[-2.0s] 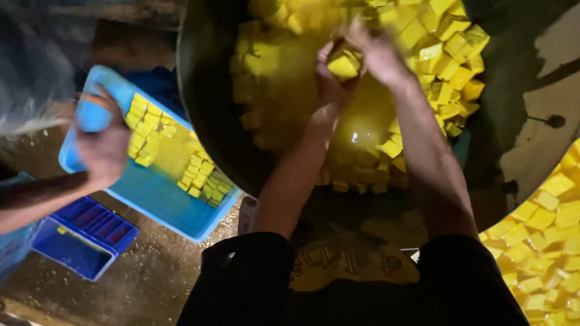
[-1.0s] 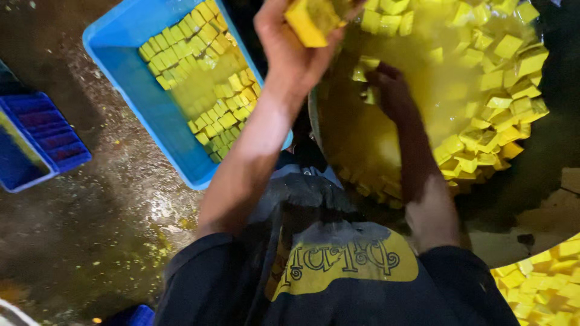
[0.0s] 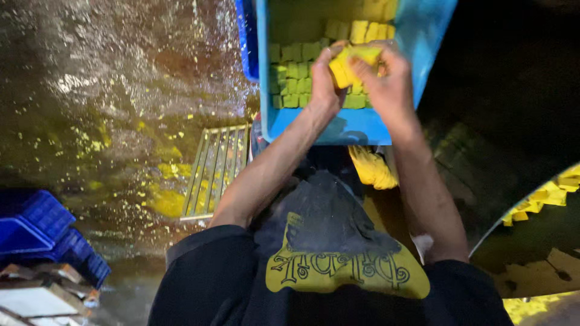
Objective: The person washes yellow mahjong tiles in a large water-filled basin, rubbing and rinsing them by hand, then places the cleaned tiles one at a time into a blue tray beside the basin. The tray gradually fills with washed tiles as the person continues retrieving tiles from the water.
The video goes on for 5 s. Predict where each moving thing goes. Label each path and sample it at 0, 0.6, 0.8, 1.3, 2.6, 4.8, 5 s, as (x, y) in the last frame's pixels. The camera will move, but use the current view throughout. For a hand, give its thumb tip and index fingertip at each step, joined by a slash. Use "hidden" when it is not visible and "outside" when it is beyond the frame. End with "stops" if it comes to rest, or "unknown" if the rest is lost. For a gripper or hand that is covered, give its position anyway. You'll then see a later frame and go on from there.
stack of yellow tiles: (355, 65) (319, 30) (303, 34) hidden hidden hidden hidden
stack of yellow tiles: hidden hidden hidden hidden (474, 87) (532, 62) (497, 59)
left hand: (336, 49)/(347, 42) (284, 33)/(295, 30) (286, 62)/(276, 55) (294, 21)/(266, 12) (485, 106)/(498, 93) outside (540, 37)/(567, 38)
right hand: (354, 66)/(360, 51) (306, 23)/(306, 22) (276, 35)/(295, 35) (338, 72)/(339, 47) (511, 121)/(516, 121) (470, 117)/(467, 107) (485, 148)/(491, 134)

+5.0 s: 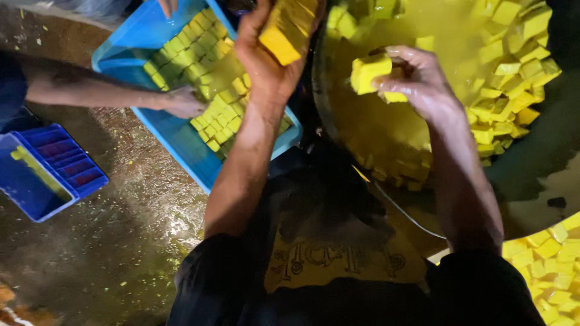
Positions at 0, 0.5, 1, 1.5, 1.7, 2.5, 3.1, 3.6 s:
stack of yellow tiles: (288, 31) (280, 88) (268, 81) (253, 87) (263, 83) hidden hidden hidden
stack of yellow tiles: hidden hidden hidden hidden hidden hidden (394, 89) (404, 66)
left hand: (261, 8)/outside (262, 76)/(276, 58) (239, 93)/(261, 77) (242, 106)/(224, 89) (253, 99)/(245, 91) (411, 120)/(419, 112) (394, 87)/(397, 79) (412, 48)/(415, 42)
right hand: (375, 82)/(377, 68) (265, 99)/(264, 62) (239, 80)/(236, 78) (213, 82)/(220, 52) (214, 61)/(220, 44) (408, 137)/(406, 131) (435, 64)/(430, 64) outside

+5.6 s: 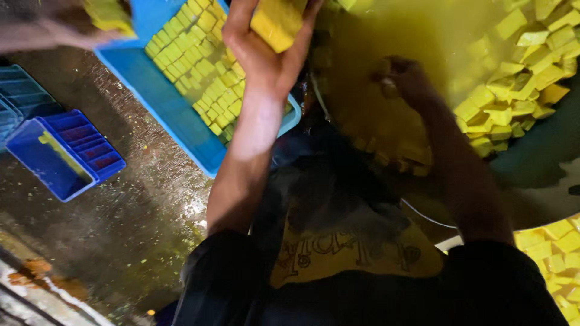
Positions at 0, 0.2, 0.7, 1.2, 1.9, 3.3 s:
stack of yellow tiles: (278, 22) (262, 50) (262, 106) (239, 94) hidden hidden
left hand: (243, 9)/outside (239, 38)/(248, 13) (253, 90)/(255, 65) (216, 93)/(241, 85) (230, 87)/(239, 89) (404, 156)/(406, 142)
right hand: (373, 71)/(370, 60) (371, 87)/(368, 57) (250, 124)/(245, 87) (230, 102)/(226, 96) (179, 85)/(187, 71) (518, 206)/(515, 198)

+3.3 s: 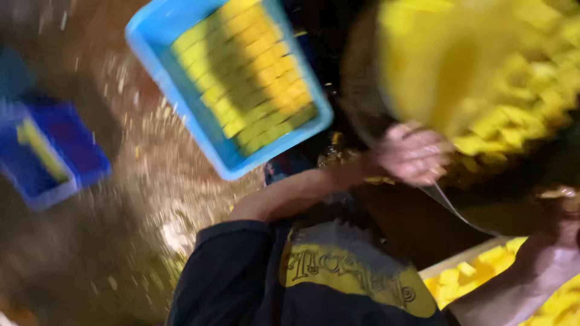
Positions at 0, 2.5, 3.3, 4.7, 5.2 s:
large dark metal basin: (485, 95) (470, 115) (500, 72) stops
stack of yellow tiles: hidden hidden (408, 109) (467, 47) (420, 31)
left hand: (441, 159)/(443, 146) (411, 138)/(402, 132) (409, 104)/(421, 100) (471, 18)/(486, 22) unknown

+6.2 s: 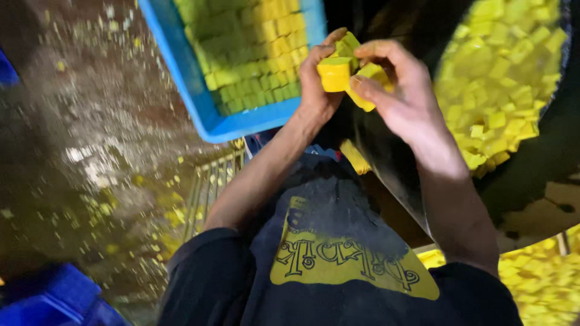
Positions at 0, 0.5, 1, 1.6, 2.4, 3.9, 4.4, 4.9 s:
stack of yellow tiles: (349, 71) (264, 92) (266, 81) hidden hidden hidden hidden hidden
stack of yellow tiles: hidden hidden hidden hidden (422, 87) hidden (365, 40) (319, 93)
left hand: (329, 50)/(347, 30) (219, 78)/(225, 67) (227, 62)/(239, 48) (416, 129)/(431, 124) (433, 81)/(433, 86) unknown
right hand: (344, 79)/(356, 50) (253, 90)/(255, 86) (266, 87)/(268, 69) (419, 139)/(428, 123) (440, 85)/(443, 78) (417, 67)/(428, 62) (438, 104)/(450, 83) (308, 120)/(322, 56)

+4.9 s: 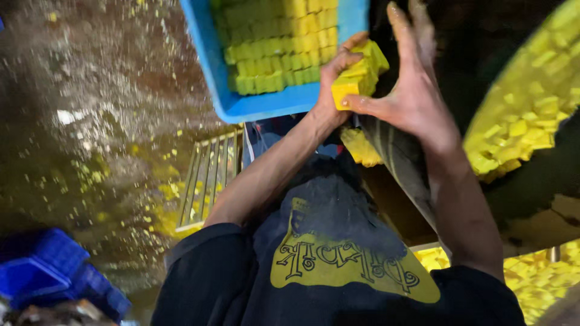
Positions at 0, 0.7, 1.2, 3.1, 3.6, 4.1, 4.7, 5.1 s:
stack of yellow tiles: (359, 74) (304, 66) hidden hidden hidden hidden hidden hidden
stack of yellow tiles: hidden hidden hidden (508, 78) (494, 49) outside (357, 62) (266, 59)
left hand: (351, 52)/(363, 35) (272, 27)/(276, 22) (474, 130)/(474, 123) (530, 61)/(535, 62) unknown
right hand: (350, 104)/(379, 32) (306, 66)/(316, 53) (478, 148)/(494, 138) (505, 105)/(497, 107) (434, 94)/(436, 93) (473, 103)/(484, 79) (355, 92)/(397, 25) (260, 62)/(279, 48)

